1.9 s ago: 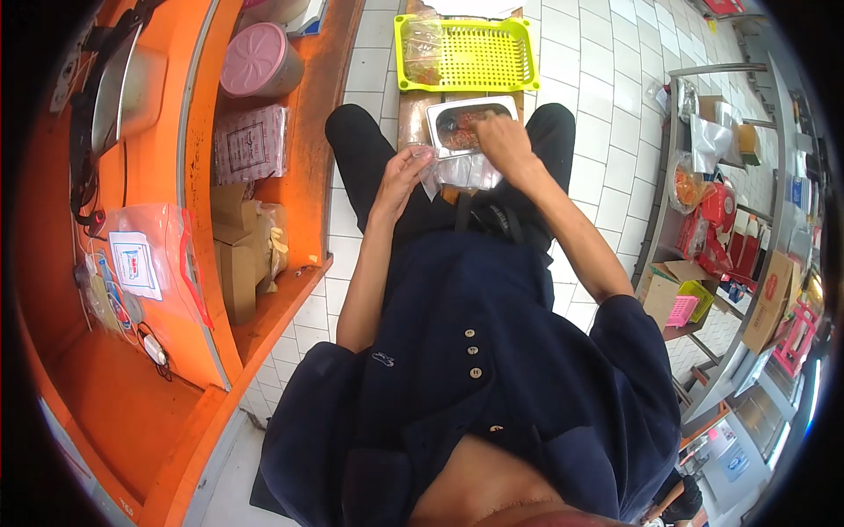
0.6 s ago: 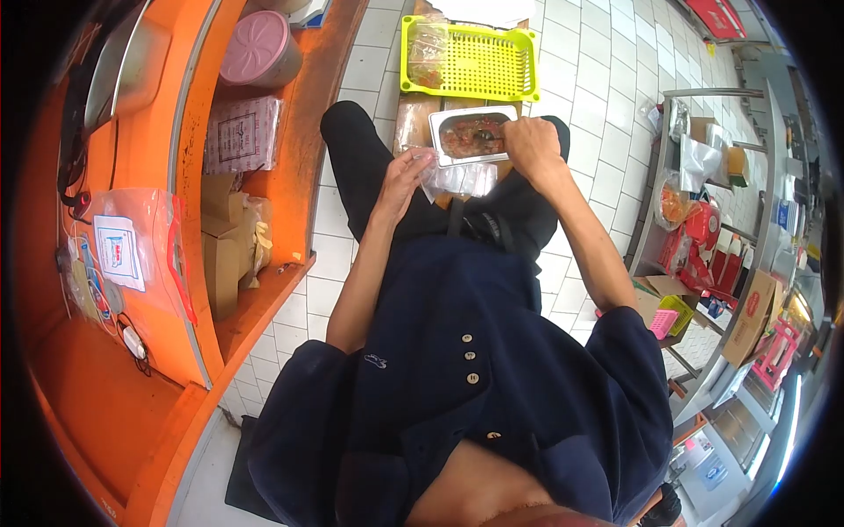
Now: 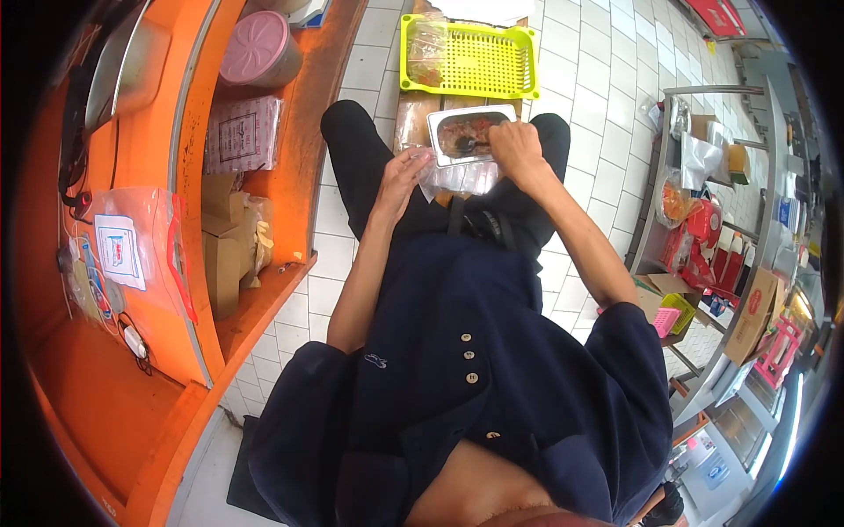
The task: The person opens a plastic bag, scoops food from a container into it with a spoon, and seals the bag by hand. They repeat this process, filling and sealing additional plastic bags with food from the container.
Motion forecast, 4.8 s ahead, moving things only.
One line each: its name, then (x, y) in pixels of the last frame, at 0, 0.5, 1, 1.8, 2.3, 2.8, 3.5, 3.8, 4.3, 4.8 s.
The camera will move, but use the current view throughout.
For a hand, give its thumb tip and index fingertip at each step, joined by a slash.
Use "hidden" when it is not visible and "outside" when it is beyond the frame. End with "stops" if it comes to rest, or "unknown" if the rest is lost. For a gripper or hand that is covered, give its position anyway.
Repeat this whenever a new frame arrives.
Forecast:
black long-handled spoon: (476, 144) (467, 142) (508, 129) (473, 136) (466, 145) (484, 132) (469, 150) (482, 147) (485, 150) (478, 154)
small clear plastic bag: (425, 166) (423, 164) (423, 165) (420, 162) (420, 161) (420, 162) (420, 162) (420, 162) (419, 162) (408, 155)
left hand: (427, 155)/(433, 152) (426, 154)/(433, 151) (424, 156)/(432, 152) (425, 154)/(431, 152) (425, 154)/(430, 150) (424, 155)/(431, 150) (425, 154)/(430, 151) (424, 155)/(430, 151) (423, 154)/(428, 149) (402, 143)/(400, 132)
right hand: (499, 141)/(501, 145) (491, 146)/(489, 148) (525, 134)/(526, 137) (498, 144)/(489, 139) (495, 149)/(489, 145) (508, 143)/(504, 138) (492, 156)/(488, 151) (505, 157)/(500, 160) (502, 168)/(495, 168) (497, 169)/(491, 171)

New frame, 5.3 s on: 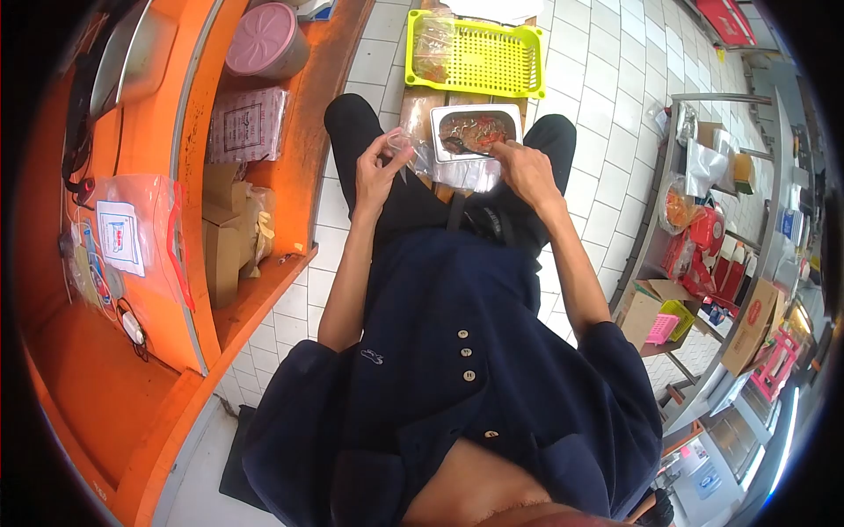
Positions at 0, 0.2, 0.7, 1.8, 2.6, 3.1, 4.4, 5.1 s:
black long-handled spoon: (471, 149) (470, 151) (492, 136) (496, 123) (517, 125) hidden hidden hidden
small clear plastic bag: (410, 150) (410, 151) (420, 140) (470, 124) (458, 121) (463, 126) (465, 134) (468, 137)
left hand: (411, 150)/(402, 132) (418, 154)/(405, 132) (440, 148)/(426, 120) (490, 144)/(491, 110) (482, 137)/(472, 106) (485, 138)/(475, 104) (472, 124)/(469, 116) (473, 134)/(471, 127)
right hand: (509, 158)/(496, 151) (509, 158)/(498, 152) (522, 148)/(514, 150) (548, 130)/(542, 123) (571, 140)/(563, 138) (485, 139)/(486, 123) (501, 132)/(503, 125) (489, 136)/(490, 128)

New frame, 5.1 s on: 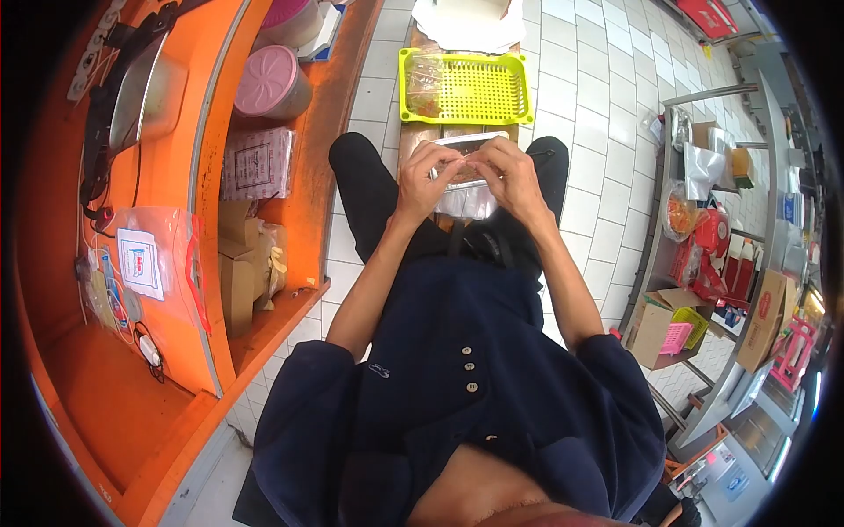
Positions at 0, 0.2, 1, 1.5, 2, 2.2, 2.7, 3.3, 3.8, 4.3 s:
small clear plastic bag: (462, 167) (458, 166) (426, 92) stops
small clear plastic bag: hidden hidden hidden (420, 193) (415, 186) (412, 185) (416, 185) (426, 189) (498, 214) (503, 201)
left hand: (462, 164)/(460, 158) (453, 160)/(451, 152) (402, 168)/(400, 162) (422, 180)/(420, 174) (413, 167)/(411, 160) (401, 171)/(402, 166) (404, 169)/(407, 165) (413, 176)/(413, 175) (499, 218)/(498, 207) (508, 205)/(500, 196)
right hand: (477, 164)/(477, 157) (475, 155)/(475, 149) (284, 268)/(262, 247) (329, 267)/(312, 249) (365, 275)/(353, 263) (387, 280)/(376, 269) (481, 203)/(488, 194) (496, 202)/(499, 198) (513, 214)/(516, 209) (521, 213)/(524, 209)

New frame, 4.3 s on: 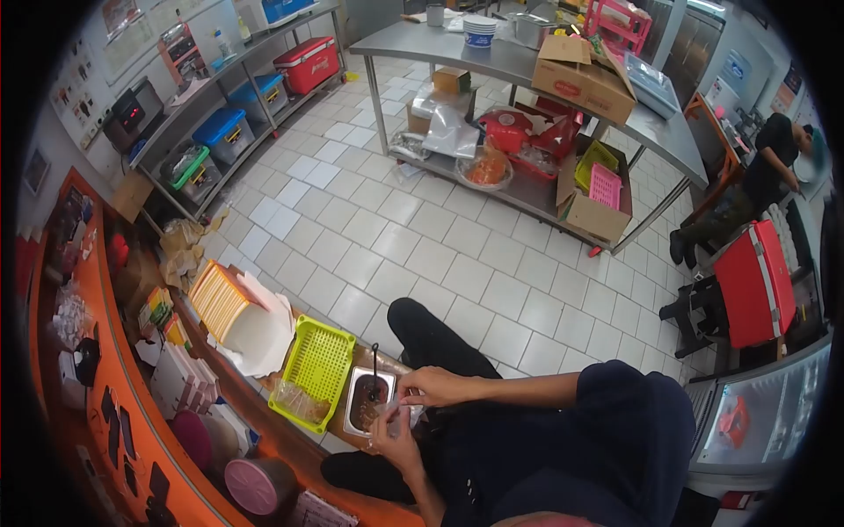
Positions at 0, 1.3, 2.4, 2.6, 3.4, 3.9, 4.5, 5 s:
black long-handled spoon: (374, 373) (374, 373) (374, 373) (374, 373) (374, 378) (382, 391) (386, 385) (383, 403)
small clear plastic bag: (393, 414) (378, 426) (391, 419) (392, 426) (370, 463) (375, 449) stops
left hand: (397, 412)/(389, 414) (380, 425)/(381, 434) (403, 422)/(383, 404) (409, 427)/(388, 411) (365, 462)/(359, 456) (372, 445)/(371, 438) stops
right hand: (407, 403)/(407, 396) (383, 427)/(395, 424) (402, 425)/(387, 414) (407, 425)/(391, 418) (375, 377)/(366, 354) (379, 387)/(379, 385) (384, 388)/(384, 385) (376, 407)/(380, 401)

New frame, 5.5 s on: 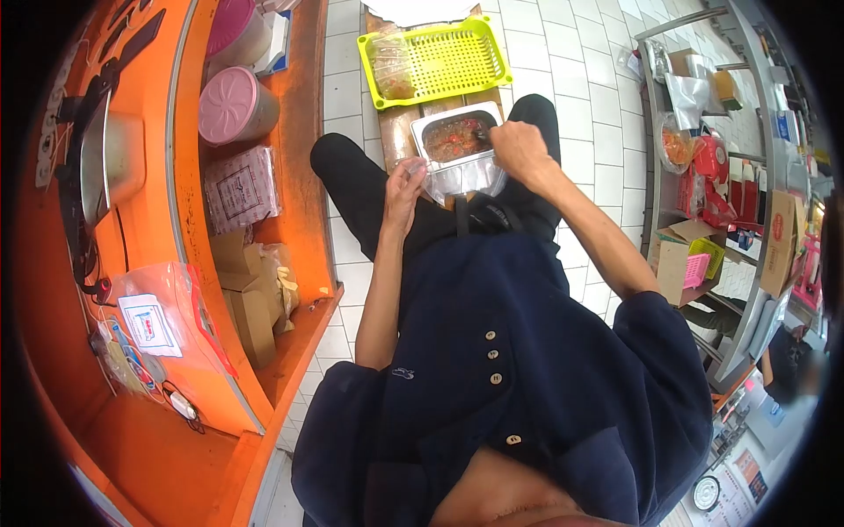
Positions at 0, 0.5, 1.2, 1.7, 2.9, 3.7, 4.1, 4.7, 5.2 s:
black long-handled spoon: (484, 136) (458, 142) (464, 146) (481, 145) (489, 141) (482, 136) (477, 137) (490, 130) hidden
small clear plastic bag: (418, 174) (417, 174) (416, 175) (416, 173) (457, 147) (454, 136) (452, 138) (457, 136) (456, 146)
left hand: (424, 169)/(426, 162) (425, 169)/(426, 161) (424, 169)/(424, 160) (423, 168)/(424, 160) (474, 159)/(465, 132) (471, 136)/(463, 123) (469, 136)/(459, 123) (471, 136)/(461, 123) (442, 116)/(465, 116)
right hand: (504, 142)/(505, 145) (482, 139)/(479, 139) (493, 150)/(493, 155) (502, 160)/(498, 161) (517, 136)/(510, 137) (516, 143)/(504, 132) (512, 148)/(503, 127) (529, 122)/(523, 121) (489, 142)/(489, 126)

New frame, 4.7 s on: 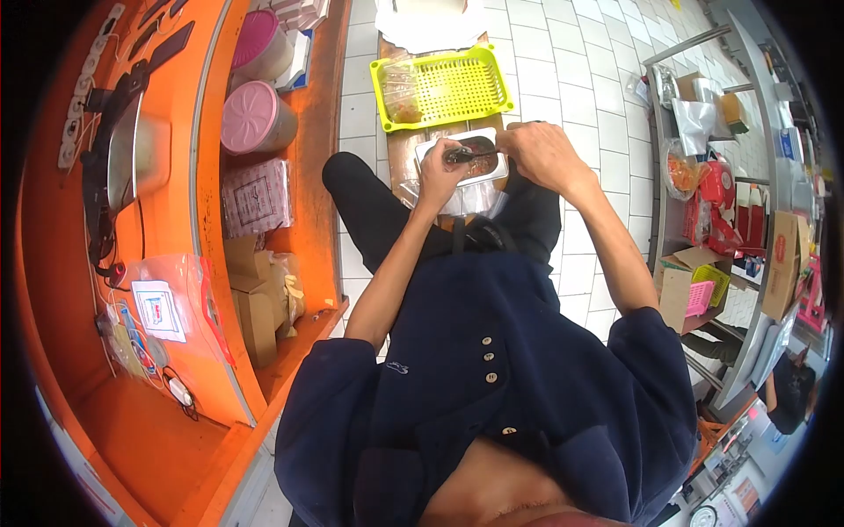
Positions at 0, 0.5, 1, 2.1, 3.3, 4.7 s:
black long-handled spoon: (479, 154) hidden hidden (494, 142) stops
small clear plastic bag: (455, 159) (450, 169) (481, 166) (461, 179) (404, 89) (404, 89)
small clear plastic bag: hidden hidden hidden hidden (412, 196) (505, 194)
left hand: (469, 160)/(460, 148) (438, 141)/(462, 141) (481, 175)/(479, 166) (460, 170)/(463, 169) (412, 194)/(413, 202) (490, 189)/(486, 183)
right hand: (519, 147)/(514, 146) (482, 166)/(483, 150) (493, 161)/(496, 161) (481, 171)/(483, 166) (503, 165)/(511, 171) (527, 193)/(528, 188)

